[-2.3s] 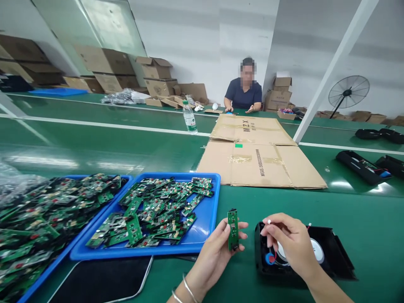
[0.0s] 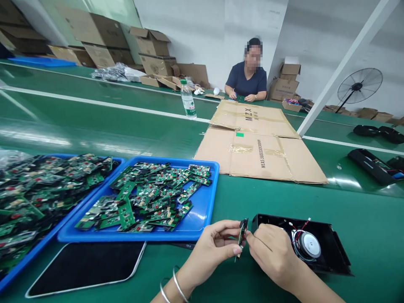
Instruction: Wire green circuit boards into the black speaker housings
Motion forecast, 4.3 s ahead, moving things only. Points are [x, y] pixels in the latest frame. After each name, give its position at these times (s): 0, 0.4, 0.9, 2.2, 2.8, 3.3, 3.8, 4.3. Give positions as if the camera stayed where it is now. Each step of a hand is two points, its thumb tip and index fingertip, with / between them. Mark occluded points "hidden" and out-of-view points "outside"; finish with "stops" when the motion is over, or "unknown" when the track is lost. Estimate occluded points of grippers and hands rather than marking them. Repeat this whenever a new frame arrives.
green circuit board: [241, 240] [235, 229] [244, 226] [264, 269] [268, 223] [272, 229] [281, 235] [273, 229]
black speaker housing: [301, 245] [301, 245] [301, 245] [284, 241] [288, 244] stops
left hand: [244, 251]/[243, 227] [235, 234]/[240, 219] [235, 245]/[247, 229] [276, 270]/[264, 248] [274, 229]/[269, 218] [275, 238]/[278, 223] [280, 238]/[293, 236] [273, 234]/[279, 224]
right hand: [250, 244]/[245, 244] [253, 229]/[251, 224] [253, 228]/[251, 231] [300, 277]/[294, 224] [285, 236]/[281, 239] [283, 246]/[277, 255] [279, 247]/[280, 248] [298, 234]/[289, 228]

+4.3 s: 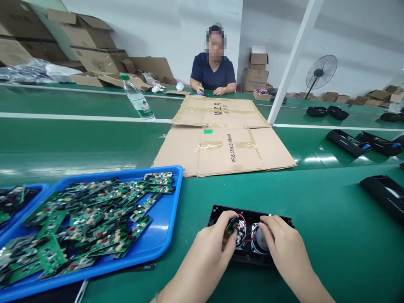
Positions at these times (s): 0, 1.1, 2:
green circuit board: [235, 227] [238, 231] [242, 232]
left hand: [234, 233]/[241, 221] [234, 237]/[246, 226] [238, 238]/[251, 234]
right hand: [261, 225]/[256, 221] [248, 241]/[244, 253] [248, 242]/[243, 254]

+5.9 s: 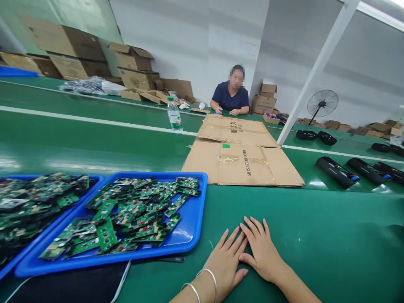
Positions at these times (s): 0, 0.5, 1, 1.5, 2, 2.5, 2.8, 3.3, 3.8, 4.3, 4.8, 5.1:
left hand: [246, 273]/[252, 238] [252, 283]/[251, 239] [246, 297]/[250, 241] [246, 288]/[254, 249] [239, 278]/[238, 280] [241, 294]/[243, 274] [243, 300]/[242, 277] outside/[251, 249] outside/[255, 254] [244, 301]/[255, 257] unknown
right hand: [241, 253]/[238, 226] [244, 250]/[239, 228] [245, 250]/[239, 229] [244, 258]/[240, 233] [244, 256]/[240, 234] [245, 253]/[240, 233] [245, 253]/[241, 234] [247, 246]/[243, 236] [243, 256]/[236, 235] [242, 254]/[236, 231] [243, 254]/[239, 228] [243, 258]/[236, 232]

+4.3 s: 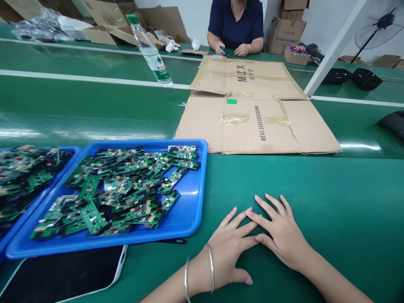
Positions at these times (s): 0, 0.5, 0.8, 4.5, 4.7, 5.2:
right hand: [254, 236]/[246, 211] [255, 236]/[251, 207] [255, 241]/[247, 212] [261, 225]/[257, 220] [260, 232]/[250, 221] [261, 232]/[249, 219]

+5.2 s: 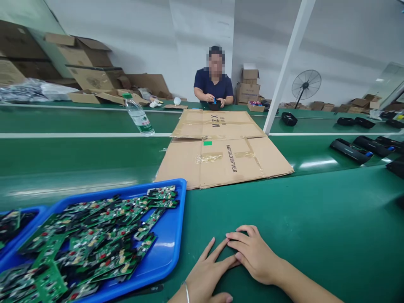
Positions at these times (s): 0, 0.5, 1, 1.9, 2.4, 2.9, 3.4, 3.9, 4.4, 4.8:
left hand: outside/[244, 260] outside/[246, 257] outside/[246, 259] outside/[247, 259] outside/[247, 259] [234, 283]/[246, 261] [232, 284]/[250, 272] [234, 283]/[251, 271] [234, 281]/[250, 273] [233, 279]/[246, 279]
right hand: [236, 255]/[225, 246] [239, 252]/[232, 258] [239, 257]/[234, 260] [239, 258]/[236, 261] [239, 258]/[236, 261] [240, 260]/[236, 262] [241, 276]/[243, 276] [241, 278]/[247, 276] [241, 276]/[247, 275] [239, 271]/[242, 276]

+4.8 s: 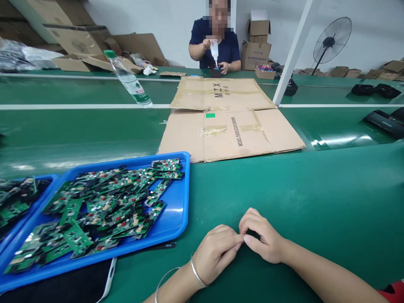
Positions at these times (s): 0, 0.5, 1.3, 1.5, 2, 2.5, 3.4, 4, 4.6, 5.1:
black speaker housing: [215, 72] [215, 72] [215, 72] [215, 72] [215, 72] [215, 72] [215, 72] [213, 117] [258, 187] [259, 225]
left hand: [238, 243]/[251, 244] [236, 238]/[244, 241] [238, 239]/[243, 245] [238, 240]/[245, 242] [238, 239]/[244, 241] [239, 239]/[243, 247] [223, 215]/[228, 226] unknown
right hand: [244, 238]/[247, 242] [246, 235]/[246, 230] [247, 230]/[253, 236] [248, 229]/[253, 234] [249, 228]/[253, 230] [245, 231]/[249, 235] [237, 213]/[237, 213] [209, 127]/[209, 121] [240, 196]/[244, 198] [252, 228]/[243, 216]

